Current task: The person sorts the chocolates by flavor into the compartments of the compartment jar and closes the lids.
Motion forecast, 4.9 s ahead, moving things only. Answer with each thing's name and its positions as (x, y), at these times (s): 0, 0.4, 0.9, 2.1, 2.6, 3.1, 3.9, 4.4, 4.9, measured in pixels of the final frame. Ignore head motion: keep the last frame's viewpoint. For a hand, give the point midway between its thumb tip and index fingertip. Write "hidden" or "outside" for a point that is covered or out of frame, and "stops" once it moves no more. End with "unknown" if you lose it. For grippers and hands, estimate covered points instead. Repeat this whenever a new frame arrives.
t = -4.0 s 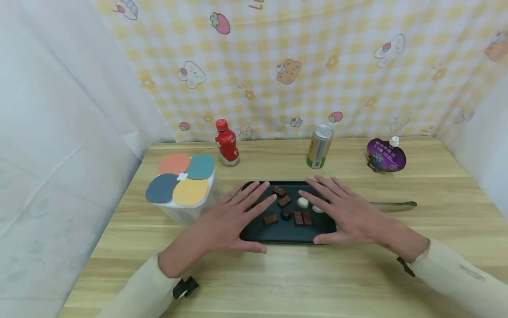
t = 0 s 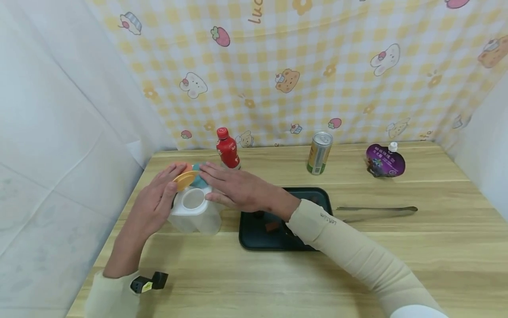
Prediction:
metal tongs: (378, 212) (378, 212) (378, 212) (378, 212) (364, 208) (361, 207) (343, 204) stops
right hand: (200, 187) (199, 187) (225, 190) (369, 215) (367, 215) (367, 215) (350, 211) (347, 214) (346, 215)

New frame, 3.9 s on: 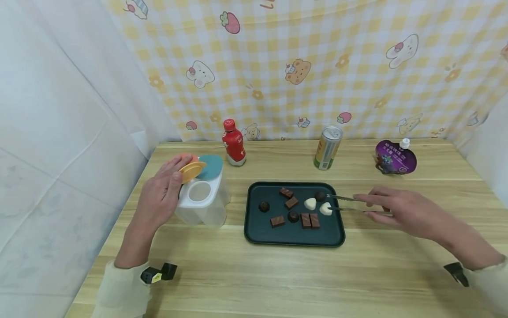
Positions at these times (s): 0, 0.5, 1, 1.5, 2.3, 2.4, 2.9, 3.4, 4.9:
metal tongs: (364, 205) (359, 207) (359, 207) (359, 208) (306, 192) (294, 191) (247, 187) (237, 188) (280, 191)
white heart-shaped chocolate: (326, 208) (326, 208) (326, 209) (325, 209) (271, 190) (257, 188) (210, 186) (201, 188) (210, 217)
right hand: (359, 209) (355, 212) (354, 213) (356, 213) (305, 196) (291, 195) (244, 192) (231, 192) (274, 193)

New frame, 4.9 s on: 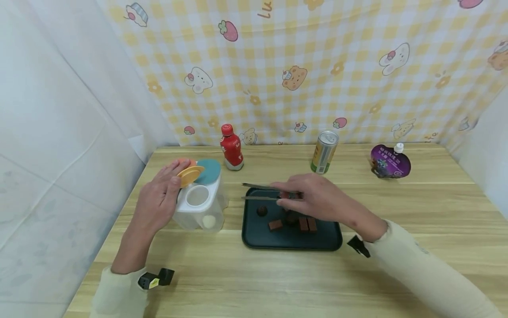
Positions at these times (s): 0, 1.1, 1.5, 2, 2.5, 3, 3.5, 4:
metal tongs: (278, 193) (340, 207) (340, 208) (340, 208) (339, 206) (318, 192) (266, 188) (238, 191)
white heart-shaped chocolate: (307, 208) (307, 208) (307, 207) (308, 207) (307, 203) (285, 185) (230, 182) (204, 189)
right hand: (272, 197) (334, 210) (333, 213) (336, 217) (333, 211) (313, 194) (261, 190) (234, 195)

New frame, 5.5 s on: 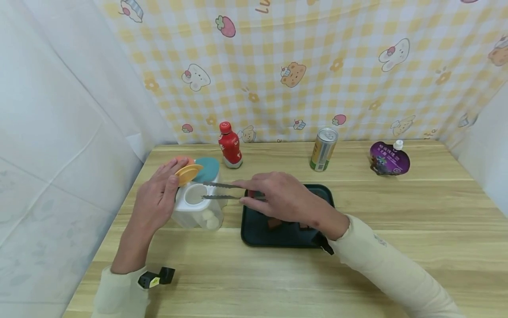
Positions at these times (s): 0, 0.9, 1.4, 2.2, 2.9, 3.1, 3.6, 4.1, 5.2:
metal tongs: (240, 192) (325, 198) (354, 207) (357, 208) (363, 208) stops
right hand: (234, 195) (324, 202) (349, 211) (350, 212) (320, 187) (282, 175) (205, 169) (200, 179) (198, 186)

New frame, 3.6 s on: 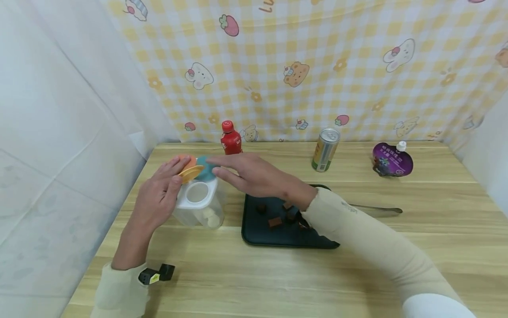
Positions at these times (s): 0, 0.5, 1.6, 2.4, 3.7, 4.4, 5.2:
left hand: (180, 166) (190, 179) (190, 185) (193, 185) (200, 186) (187, 185) (198, 192)
right hand: (207, 168) (202, 177) (200, 184) (199, 187) (197, 160) (205, 173) (207, 189)

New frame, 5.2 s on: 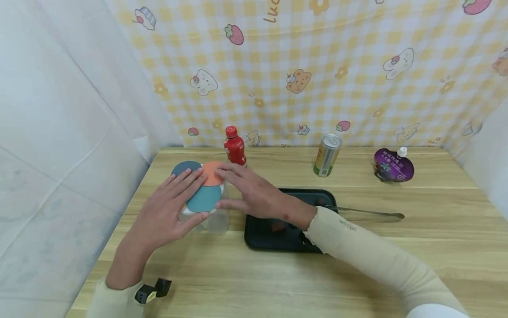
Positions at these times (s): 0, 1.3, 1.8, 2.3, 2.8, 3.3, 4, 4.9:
left hand: (203, 195) (202, 195) (198, 188) (193, 180) stops
right hand: (212, 192) (212, 194) (212, 189) (212, 188) (214, 191) (265, 194) (352, 213) (362, 213)

